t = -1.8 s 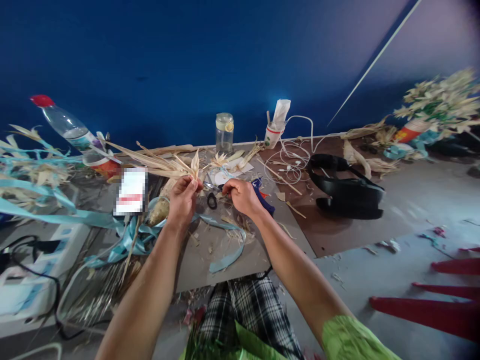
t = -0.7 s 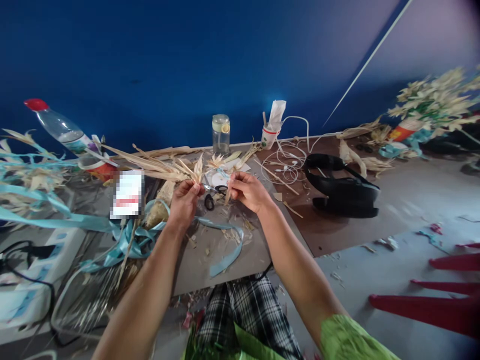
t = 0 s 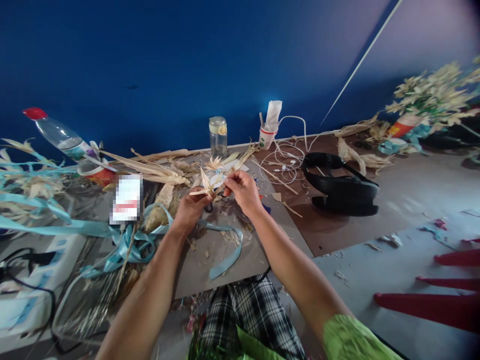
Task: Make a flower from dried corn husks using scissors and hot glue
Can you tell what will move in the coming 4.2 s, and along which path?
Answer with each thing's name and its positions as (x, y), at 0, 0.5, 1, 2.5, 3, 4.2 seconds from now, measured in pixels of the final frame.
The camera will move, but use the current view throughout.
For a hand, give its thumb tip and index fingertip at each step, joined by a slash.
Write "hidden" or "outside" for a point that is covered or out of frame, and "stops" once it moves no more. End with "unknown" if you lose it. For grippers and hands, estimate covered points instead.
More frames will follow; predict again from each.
small corn husk petal: (220, 186) (216, 191) (215, 191) (217, 196) (222, 180) (223, 183)
right hand: (224, 178)/(228, 180) (215, 185)/(219, 189) (215, 187)/(219, 192) (215, 200)/(213, 198) (222, 181)/(225, 186) (224, 178)/(227, 184)

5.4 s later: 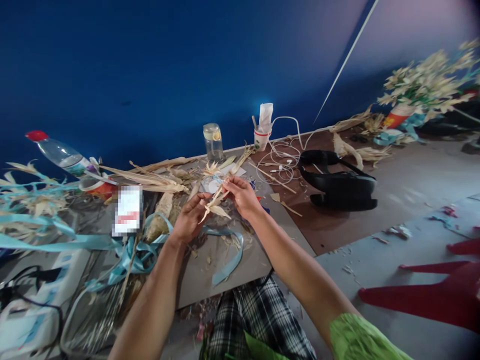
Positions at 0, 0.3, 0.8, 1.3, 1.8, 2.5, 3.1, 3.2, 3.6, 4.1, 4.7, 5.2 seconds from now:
left hand: (207, 201)/(209, 198) (212, 207)/(213, 202) (212, 210)/(213, 204) (208, 204)/(207, 210) (209, 205)/(211, 214) (209, 204)/(210, 209) (206, 202)/(206, 208) (206, 201)/(206, 208) (205, 201)/(203, 213) (206, 204)/(203, 213) (204, 205)/(204, 208) (199, 203)/(199, 208)
right hand: (223, 182)/(226, 189) (227, 179)/(231, 186) (227, 179)/(232, 185) (228, 178)/(232, 184) (223, 182)/(227, 189) (220, 184)/(225, 190) (218, 188)/(224, 195) (218, 188)/(224, 194) (219, 187)/(222, 191) (219, 185)/(223, 191) (222, 188)/(224, 195) (241, 165)/(244, 184)

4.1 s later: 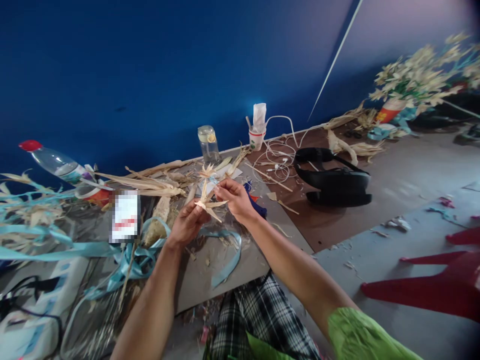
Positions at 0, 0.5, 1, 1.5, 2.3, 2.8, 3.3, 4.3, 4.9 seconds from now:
corn husk flower: (205, 203) (201, 206) (199, 204) (201, 203) (192, 197) (194, 196) (196, 199) (199, 204) (199, 205)
black-handled scissors: hidden hidden (213, 202) (213, 202) (213, 202) (210, 207) (208, 211) (227, 199) (231, 204)
blue hot glue gun: (254, 203) (254, 203) (247, 200) (242, 198) (243, 190) stops
left hand: (202, 206)/(200, 216) (200, 207)/(201, 210) (194, 206)/(196, 211) (197, 203)/(197, 211) (189, 200)/(191, 207) (188, 201)/(188, 211) unknown
right hand: (213, 188)/(218, 193) (217, 190)/(219, 197) (235, 166)/(239, 185) (246, 205)/(247, 200) (207, 208)/(209, 202) (206, 210)/(208, 204) (211, 213)/(216, 200) (229, 213)/(223, 203) (233, 217)/(227, 206)

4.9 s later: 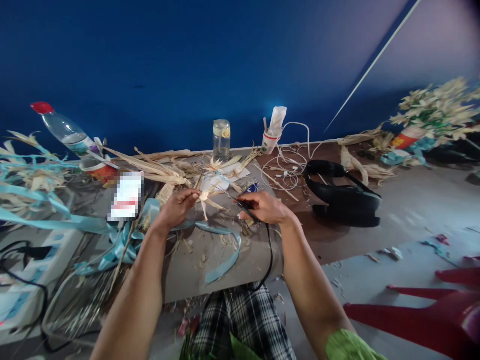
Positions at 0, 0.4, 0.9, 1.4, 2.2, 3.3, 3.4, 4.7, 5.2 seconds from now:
corn husk flower: (205, 198) (205, 199) (206, 201) (206, 201) (189, 181) (195, 185) (196, 185) (206, 194) (202, 191)
black-handled scissors: (239, 202) (240, 204) (240, 205) (242, 207) (241, 194) (228, 222) stops
left hand: (199, 196)/(200, 199) (201, 196)/(200, 201) (200, 198)/(201, 202) (200, 199)/(201, 203) (184, 184)/(184, 193) (190, 189)/(191, 198) (191, 191)/(192, 198) (202, 192)/(203, 199) (199, 192)/(200, 201)
right hand: (238, 216)/(232, 204) (240, 217)/(234, 206) (241, 218)/(234, 207) (242, 220)/(235, 207) (236, 205)/(236, 189) (226, 209)/(228, 213) (215, 188)/(215, 193) (222, 180)/(220, 188) (232, 172)/(229, 180)

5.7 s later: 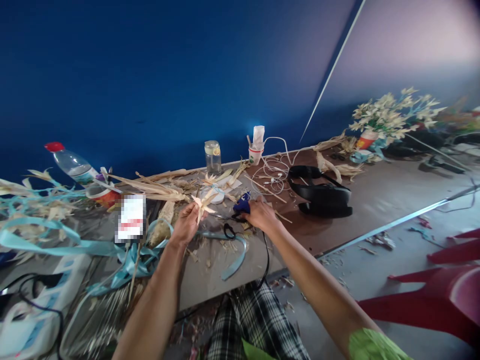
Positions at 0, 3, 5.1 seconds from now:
right hand: (243, 215)/(249, 208) (235, 216)/(235, 219) (214, 208)/(210, 203)

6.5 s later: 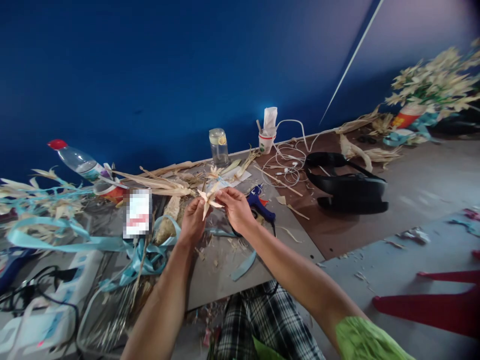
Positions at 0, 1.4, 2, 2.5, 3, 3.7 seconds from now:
corn husk flower: (208, 200) (204, 195) (208, 195) (216, 184) (183, 187) (184, 186)
left hand: (205, 200)/(208, 205) (202, 197)/(202, 204) (209, 204)/(214, 208) (212, 208)/(219, 205) (202, 198)/(199, 199) (198, 197)/(199, 200)
right hand: (217, 192)/(219, 199) (209, 202)/(211, 199) (208, 203)/(212, 205) (217, 195)/(223, 200) (221, 191)/(225, 193) (216, 212)/(223, 215)

